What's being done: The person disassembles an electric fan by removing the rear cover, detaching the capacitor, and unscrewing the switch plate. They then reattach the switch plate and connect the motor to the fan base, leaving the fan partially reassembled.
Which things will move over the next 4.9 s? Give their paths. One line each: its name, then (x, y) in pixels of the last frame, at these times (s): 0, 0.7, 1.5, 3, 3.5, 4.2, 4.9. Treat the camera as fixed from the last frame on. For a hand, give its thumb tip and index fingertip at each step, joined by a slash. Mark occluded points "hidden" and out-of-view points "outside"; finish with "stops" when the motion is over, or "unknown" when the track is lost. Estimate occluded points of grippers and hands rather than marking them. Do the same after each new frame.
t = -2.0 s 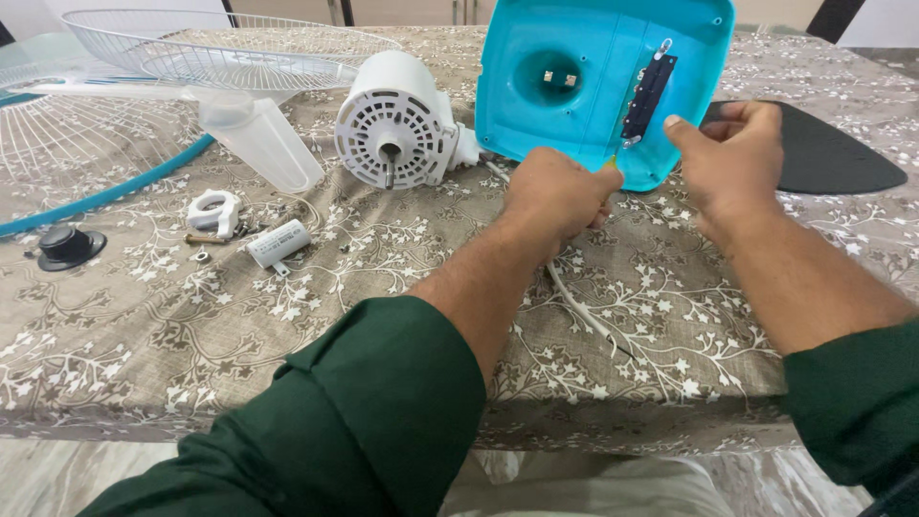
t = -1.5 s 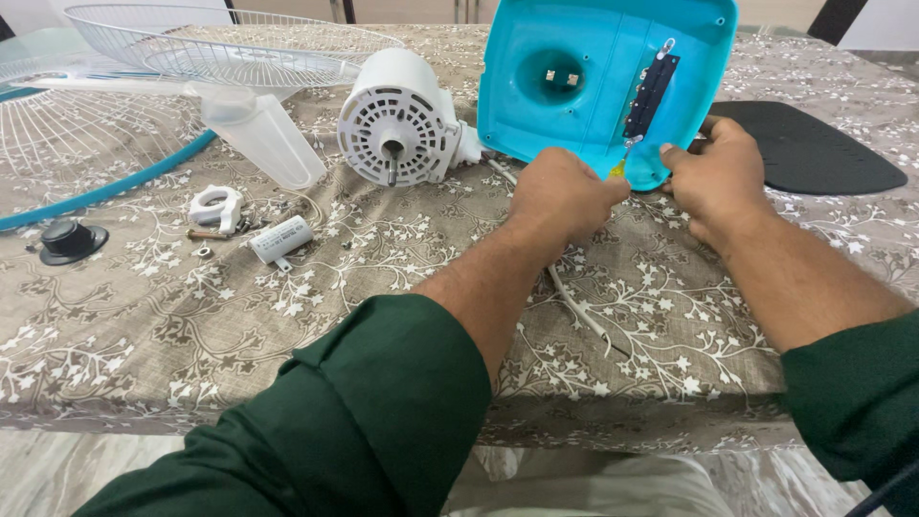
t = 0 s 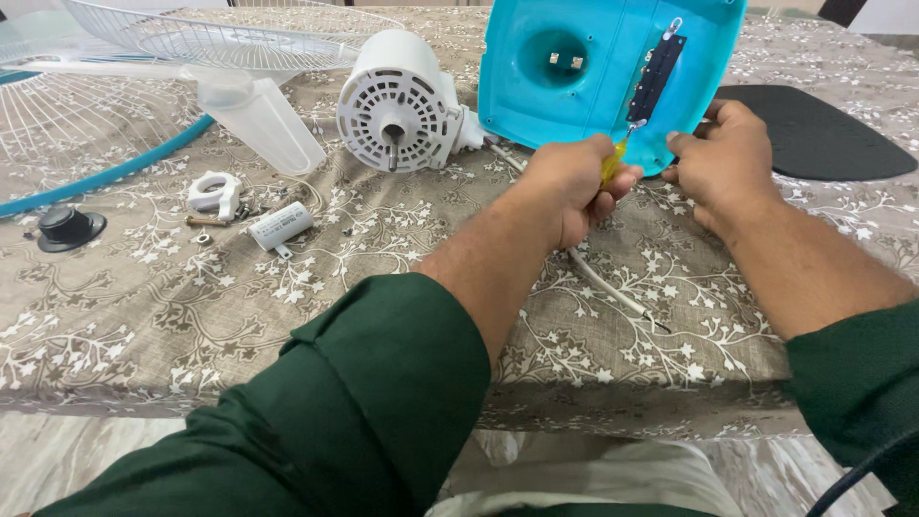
turquoise plastic fan base: (610, 72) (607, 75) (601, 81) (627, 62) (633, 63) (636, 69) (636, 73)
yellow screwdriver: (613, 162) (626, 146) (621, 162) (553, 86) (527, 110) (527, 121) (525, 121)
left hand: (613, 139)/(623, 158) (630, 145)/(629, 177) (638, 132)/(628, 151) (547, 118)/(525, 114) (532, 120)/(523, 123) (534, 134)/(522, 136) (533, 132)/(524, 138)
right hand: (669, 133)/(685, 109) (667, 134)/(684, 112) (663, 133)/(679, 110) (693, 112)/(716, 108) (659, 124)/(665, 149) (668, 122)/(674, 139) (663, 124)/(678, 141)

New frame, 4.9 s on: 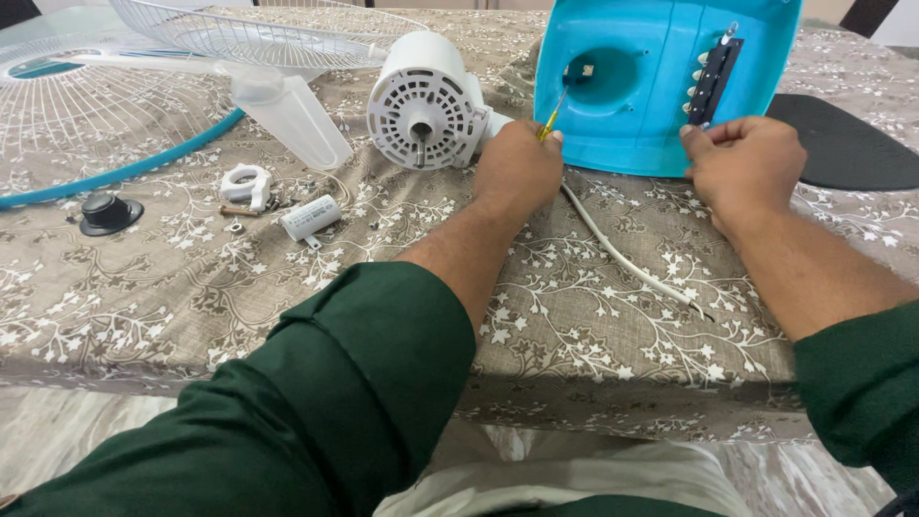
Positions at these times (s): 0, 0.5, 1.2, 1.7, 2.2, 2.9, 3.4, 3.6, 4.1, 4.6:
yellow screwdriver: (550, 124) (551, 123) (549, 121) (546, 114) (426, 118) (314, 148) (535, 122) (650, 113) (744, 88) (739, 102)
left hand: (557, 135)/(548, 140) (558, 135)/(548, 143) (556, 132)/(545, 142) (555, 129)/(543, 133) (427, 134)/(417, 128) (326, 161)/(328, 166) (558, 111)/(553, 133) (569, 125)/(521, 98) (555, 141)/(515, 100) (550, 151)/(523, 130)
right hand: (687, 130)/(702, 148) (686, 136)/(705, 137) (689, 129)/(701, 134) (653, 143)/(666, 147) (497, 186)/(497, 175) (414, 260)/(400, 227) (531, 159)/(529, 147) (638, 118)/(626, 116) (758, 85)/(738, 98) (746, 88)/(722, 95)

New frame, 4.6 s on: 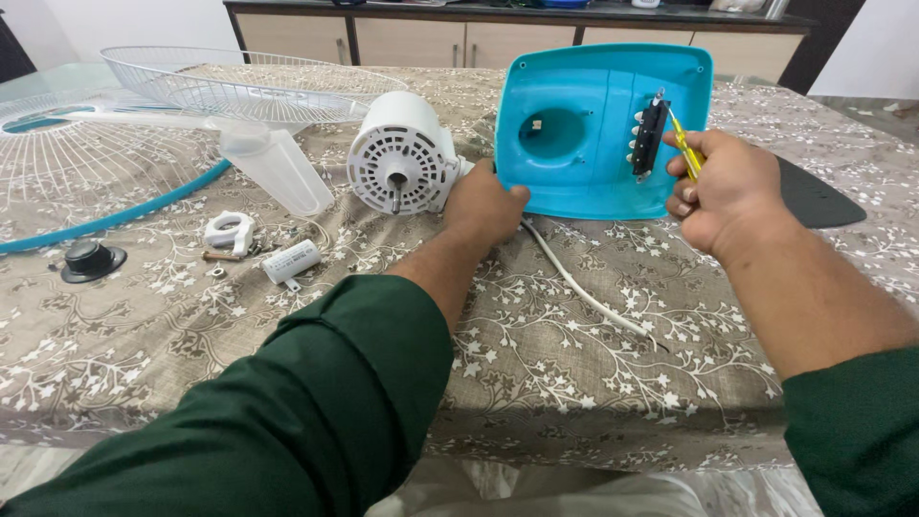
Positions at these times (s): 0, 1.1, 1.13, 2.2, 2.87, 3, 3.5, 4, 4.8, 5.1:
turquoise plastic fan base: (603, 132) (600, 131) (599, 131) (596, 134) (592, 133) (593, 134) (588, 132) stops
yellow screwdriver: (685, 148) (689, 117) (690, 117) (688, 110) (700, 104) (687, 106) (684, 110) (677, 107) (699, 101) (687, 76)
black switch plate with white buttons: (648, 136) (648, 136) (648, 136) (648, 136) (648, 136) (648, 136) (648, 136) (648, 136) (625, 135) (626, 138)
left hand: (521, 192)/(495, 173) (523, 199)/(492, 160) (523, 198)/(493, 159) (524, 201)/(489, 155) (522, 200)/(491, 154) (522, 201)/(490, 151) (519, 201)/(488, 157) stops
right hand: (689, 136)/(670, 142) (700, 121)/(710, 120) (702, 119)/(712, 120) (707, 107)/(749, 84) (691, 106)/(738, 73) (691, 99)/(737, 84) (691, 103)/(731, 84) (681, 113)/(728, 79) (651, 116)/(669, 122) (648, 100)/(662, 104)

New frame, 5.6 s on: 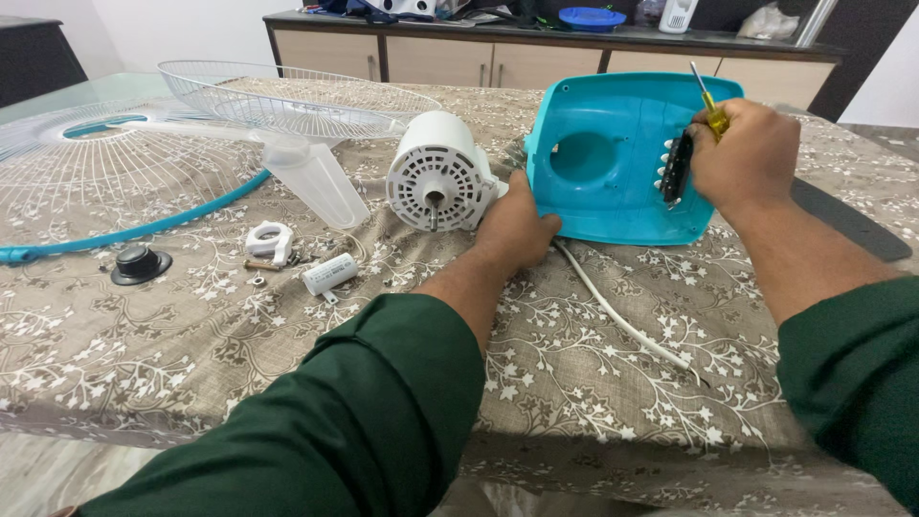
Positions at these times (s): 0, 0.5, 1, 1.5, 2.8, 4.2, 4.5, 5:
yellow screwdriver: (711, 106) (733, 101) (723, 110) (690, 152) (605, 219) (586, 237) (593, 234) (596, 279)
black switch plate with white buttons: (675, 168) (675, 168) (674, 167) (668, 166) (572, 249) (572, 277) (568, 283) (529, 268)
left hand: (553, 223)/(525, 183) (553, 223)/(523, 184) (553, 223)/(523, 181) (551, 222)/(524, 182) (549, 217)/(536, 184) (396, 275)/(399, 269) (376, 295)/(378, 285) (540, 312)/(503, 248)
right hand: (692, 127)/(701, 121) (689, 129)/(701, 134) (698, 128)/(704, 124) (666, 160)/(674, 157) (582, 234)/(579, 237) (569, 250)/(560, 251) (574, 243)/(558, 244) (575, 263)/(548, 264)

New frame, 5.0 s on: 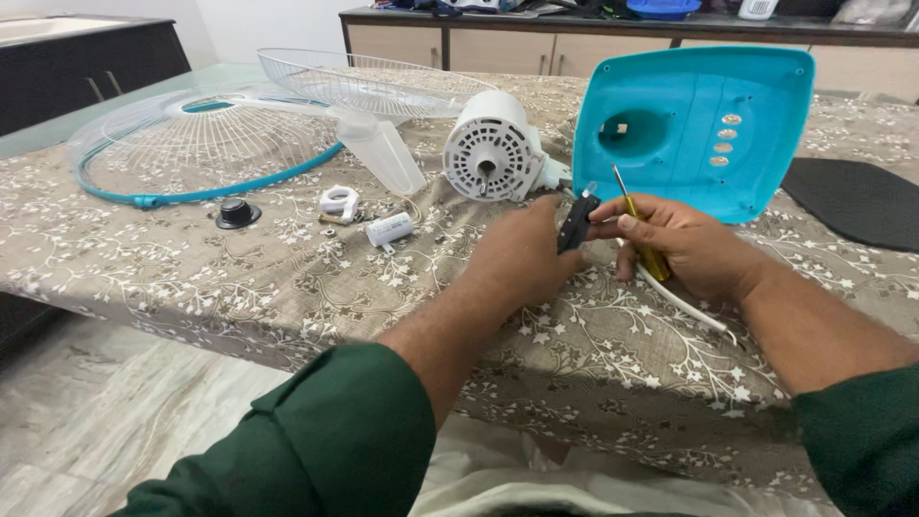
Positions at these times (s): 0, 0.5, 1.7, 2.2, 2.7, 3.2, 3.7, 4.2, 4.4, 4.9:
turquoise plastic fan base: (692, 134) (692, 134) (692, 118) (692, 112) (699, 98) (684, 92) (654, 101) (664, 115) (686, 129) (700, 138)
yellow screwdriver: (640, 234) (524, 231) stops
black switch plate with white buttons: (577, 221) (507, 175) (837, 131) (799, 152) (751, 143) (743, 153) (653, 171) (679, 151) (658, 170) (648, 165)
left hand: (585, 262)/(553, 205) (515, 187)/(488, 179) (611, 179)/(559, 136) (623, 159)/(593, 122) (615, 135)/(590, 85) (669, 185)/(623, 126) (624, 166)/(573, 116) (577, 120)/(578, 108) (578, 118)/(580, 99) (606, 194)/(599, 147)
right hand: (621, 220)/(595, 222) (613, 230)/(603, 189) (825, 130)/(814, 141) (825, 136)/(796, 142) (780, 133)/(747, 128) (762, 142)/(720, 131) (673, 158)/(624, 166) (683, 154)/(673, 172) (663, 170)/(656, 189) (664, 167)/(644, 183)

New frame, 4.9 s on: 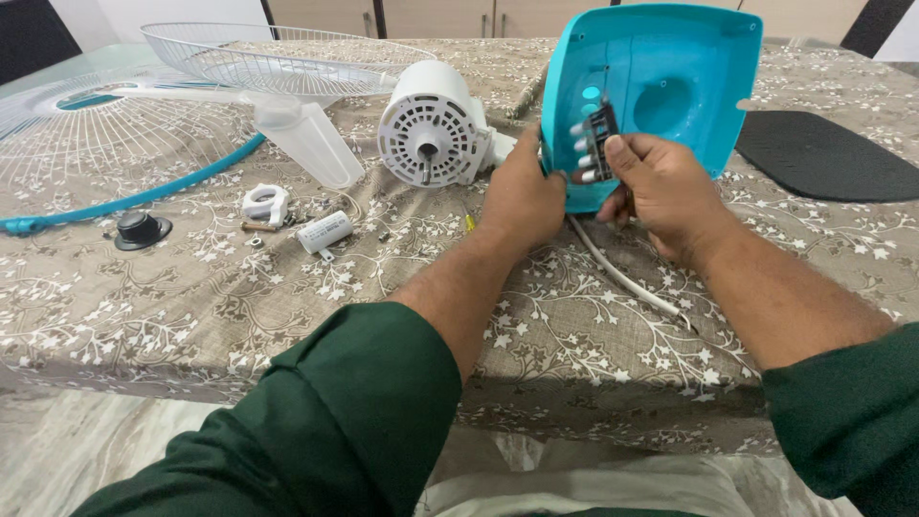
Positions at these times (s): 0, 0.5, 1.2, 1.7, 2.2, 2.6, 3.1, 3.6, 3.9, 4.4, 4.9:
turquoise plastic fan base: (649, 106) (683, 109) (683, 110) (670, 100) (666, 102) (664, 104) (665, 102) (664, 106) (665, 109) (671, 109) (635, 102)
black switch plate with white buttons: (596, 141) (629, 108) (627, 116) (609, 113) (602, 114) (601, 113) (600, 113) (592, 112) stops
left hand: (555, 175)/(544, 123) (583, 177)/(566, 124) (582, 178)/(565, 120) (566, 172)/(534, 83) (574, 201)/(586, 104) (571, 204)/(590, 108) (576, 204)/(589, 105) (556, 162)/(553, 79) (533, 148)/(520, 126) (529, 162)/(522, 124) (291, 170)/(285, 155)
right hand: (613, 142)/(594, 160) (631, 131)/(630, 124) (619, 142)/(647, 129) (607, 156)/(630, 125) (605, 157)/(615, 142) (597, 156)/(611, 149) (605, 148)/(612, 148) (739, 119)/(812, 106) (719, 138)/(775, 135) (736, 134)/(798, 137) (680, 69)/(699, 57)

